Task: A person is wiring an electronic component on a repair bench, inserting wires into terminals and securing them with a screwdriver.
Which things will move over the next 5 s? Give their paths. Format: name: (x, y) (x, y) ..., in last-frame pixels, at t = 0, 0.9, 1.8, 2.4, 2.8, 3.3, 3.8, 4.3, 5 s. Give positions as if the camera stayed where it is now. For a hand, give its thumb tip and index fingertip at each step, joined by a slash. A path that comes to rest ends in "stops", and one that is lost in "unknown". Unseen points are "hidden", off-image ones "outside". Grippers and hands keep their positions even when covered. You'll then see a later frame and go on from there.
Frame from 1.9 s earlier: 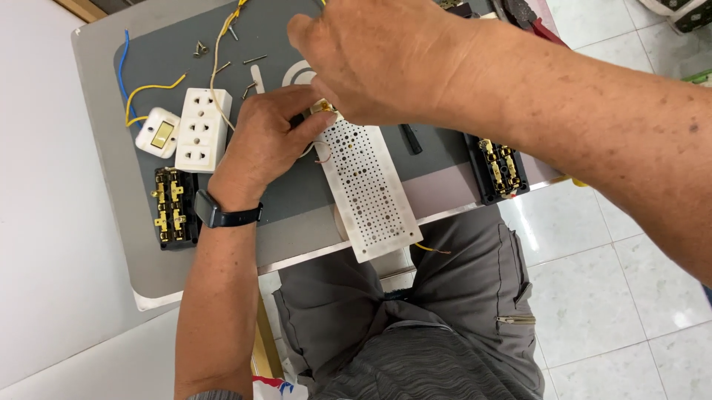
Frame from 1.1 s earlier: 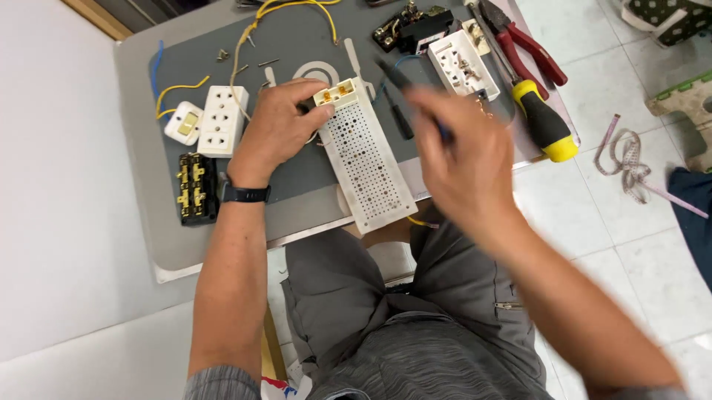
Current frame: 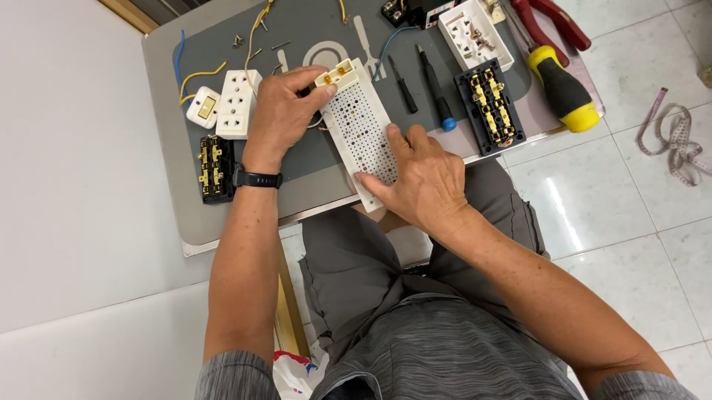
white perforated board with terminal block and blue lead: (362, 133) (361, 134) (362, 123) (375, 138) (379, 168) (390, 171) (394, 171) (394, 173) (340, 208)
short yellow wire: hidden hidden hidden hidden hidden (440, 170) (441, 167) (434, 165) (387, 209)
left hand: (332, 87)/(332, 73) (336, 91)/(329, 64) (336, 81)/(331, 57) (353, 105)/(340, 78) (354, 138)/(334, 110) (359, 143)/(339, 113) (363, 144)/(342, 112) (359, 144)/(340, 111) (300, 186)/(308, 104)
right hand: (357, 177)/(392, 130) (358, 177)/(392, 132) (368, 172)/(398, 118) (387, 178)/(403, 165) (389, 202)/(399, 184) (399, 208)/(411, 177) (402, 213)/(418, 182) (402, 219)/(416, 187) (376, 281)/(372, 252)

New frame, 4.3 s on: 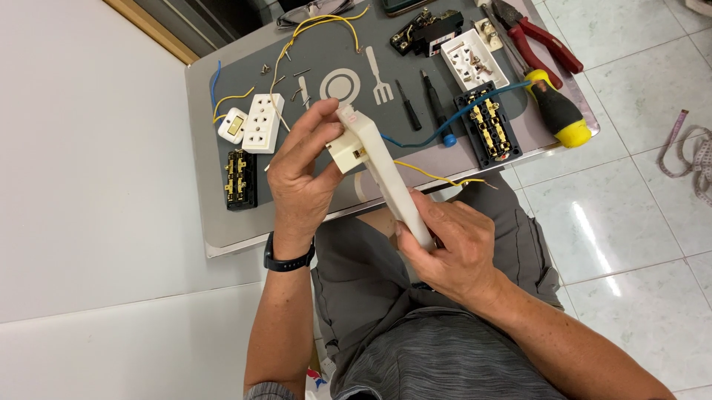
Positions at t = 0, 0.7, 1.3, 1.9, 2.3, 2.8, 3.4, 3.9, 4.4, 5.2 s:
white perforated board with terminal block and blue lead: (387, 180) (340, 210) (337, 223) (348, 223) (352, 216) (357, 205) (357, 209) (358, 206) (361, 202) (350, 160)
short yellow wire: (428, 176) (381, 216) (332, 188) (346, 182) (354, 173) hidden hidden hidden hidden (386, 191)
left hand: (357, 154)/(339, 126) (304, 188)/(316, 121) (316, 214)/(335, 132) (329, 203)/(360, 134) (337, 189)/(359, 128) (390, 199)/(340, 114) (391, 209)/(343, 124) (393, 209)/(347, 126) (394, 205)/(349, 123) (363, 105)/(332, 95)
right hand: (395, 221)/(406, 193) (365, 271)/(361, 245) (342, 188)/(340, 192) (351, 178)/(347, 187) (356, 168)/(354, 179) (388, 162)/(380, 169) (399, 168)/(385, 168) (400, 170)/(394, 181) (406, 171)/(392, 177) (408, 191)/(404, 174)

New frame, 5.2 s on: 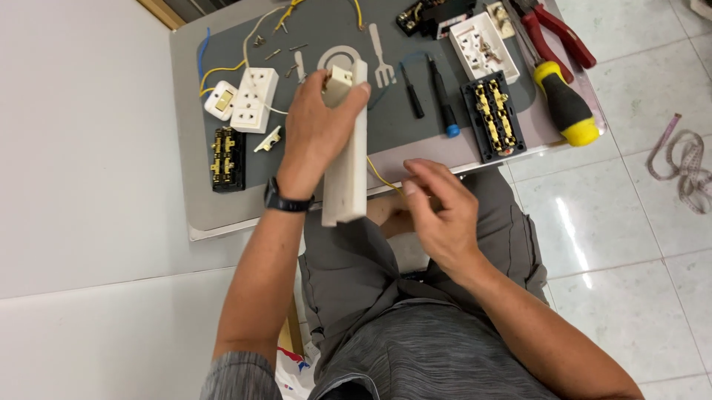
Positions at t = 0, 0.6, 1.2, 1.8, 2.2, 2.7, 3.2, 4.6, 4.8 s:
white perforated board with terminal block and blue lead: (347, 144) (328, 113) (303, 121) (289, 113) (305, 137) (311, 152) (293, 153) (319, 170) (322, 168)
short yellow wire: (384, 180) (368, 123) (350, 121) (377, 124) (366, 124) (366, 123) (389, 124) (397, 128) (399, 132)
left hand: (366, 86)/(331, 72) (375, 44)/(356, 67) (343, 52)/(314, 84) (312, 48)/(317, 61) (311, 97)/(301, 44) (320, 117)/(299, 52) (282, 112)/(300, 60) (339, 139)/(310, 91) (343, 136)/(313, 91)
right hand: (408, 182)/(404, 163) (352, 193)/(369, 142) (340, 133)/(350, 123) (376, 126)/(399, 146) (360, 93)/(381, 107) (368, 126)/(385, 123) (404, 135)/(415, 147) (410, 137)/(413, 141) (405, 140)/(420, 151)

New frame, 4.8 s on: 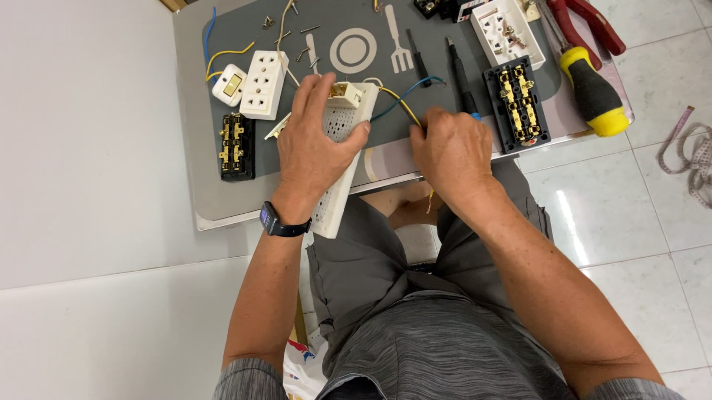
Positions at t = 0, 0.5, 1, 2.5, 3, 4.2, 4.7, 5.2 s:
white perforated board with terminal block and blue lead: (338, 159) (340, 153) (339, 141) (339, 141) (350, 150) (365, 155) (366, 158) (359, 159)
black screwdriver with blue cap: (463, 80) (463, 80) (463, 80) (463, 80) (453, 53) (423, 19) (353, 73) (332, 73)
short yellow wire: (417, 122) (457, 170) (432, 201) (404, 193) (417, 142) stops
left hand: (362, 125)/(332, 77) (367, 121)/(328, 70) (370, 151)/(369, 140) (384, 162)/(382, 184) (347, 98)/(339, 74) (350, 105)/(339, 84) (351, 106)/(341, 86) (343, 101)/(334, 98)
right hand: (423, 130)/(439, 141) (471, 183)/(469, 193) (439, 211)/(445, 215) (420, 191)/(416, 192) (438, 84)/(449, 83) (386, 20)/(391, 9) (326, 64)/(338, 61) (305, 54)/(313, 50)

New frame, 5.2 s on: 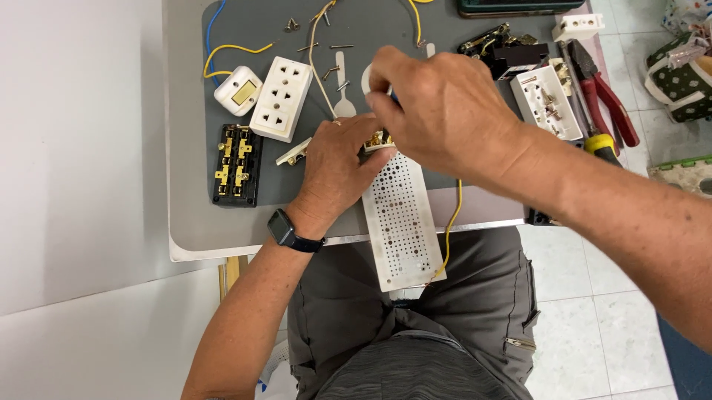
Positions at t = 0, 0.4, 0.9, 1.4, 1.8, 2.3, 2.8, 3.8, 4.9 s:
white perforated board with terminal block and blue lead: (400, 211) (398, 212) (398, 215) (399, 214) (404, 215) (403, 218) (404, 219) (409, 218) (417, 212)
black screwdriver with blue cap: (390, 113) (385, 129) (380, 120) (385, 127) hidden hidden hidden hidden (531, 205)
left hand: (395, 146)/(381, 138) (391, 149)/(389, 128) (386, 157)/(384, 119) (382, 154)/(380, 130) (388, 157)/(388, 137) (394, 155)/(388, 141) (393, 153)/(370, 161) (388, 152)/(394, 147) (404, 161)/(420, 140)
right hand: (379, 93)/(388, 90) (369, 97)/(382, 84) (370, 106)/(365, 82) (369, 122)/(369, 88) (375, 111)/(380, 88) (379, 123)/(389, 93) (375, 124)/(379, 99) (408, 118)/(410, 101) (530, 208)/(544, 204)

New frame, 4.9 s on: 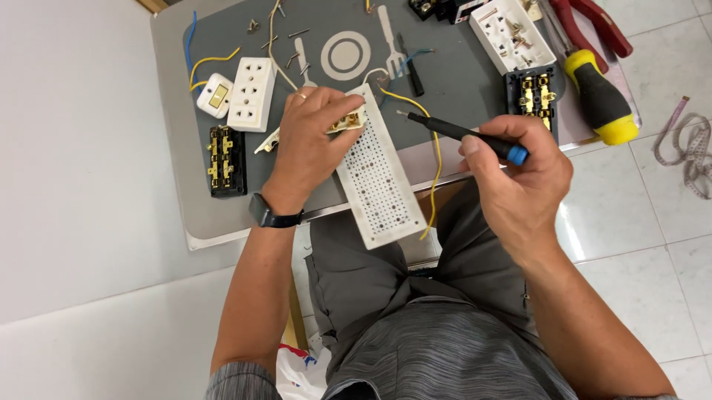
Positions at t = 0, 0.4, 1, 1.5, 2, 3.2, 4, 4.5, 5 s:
white perforated board with terminal block and blue lead: (375, 169) (384, 182) (383, 184) (385, 184) (389, 182) (384, 183) stops
black screwdriver with blue cap: (465, 136) (409, 137) (394, 135) (369, 129) (342, 129) (359, 110) (341, 123) (337, 124) (334, 129)
left hand: (358, 123)/(363, 98) (365, 128)/(361, 107) (362, 130)/(358, 114) (362, 129)/(359, 112) (371, 127)/(356, 113) (369, 128)/(357, 119) (366, 123)/(354, 120) (367, 127)/(357, 115) (361, 132)/(358, 108)
right hand: (472, 140)/(485, 133) (411, 132)/(415, 134) (398, 129)/(404, 135) (370, 134)/(366, 124) (348, 129)/(345, 122) (330, 91)/(354, 83) (337, 131)/(322, 103) (340, 125)/(319, 105) (343, 126)/(327, 118)

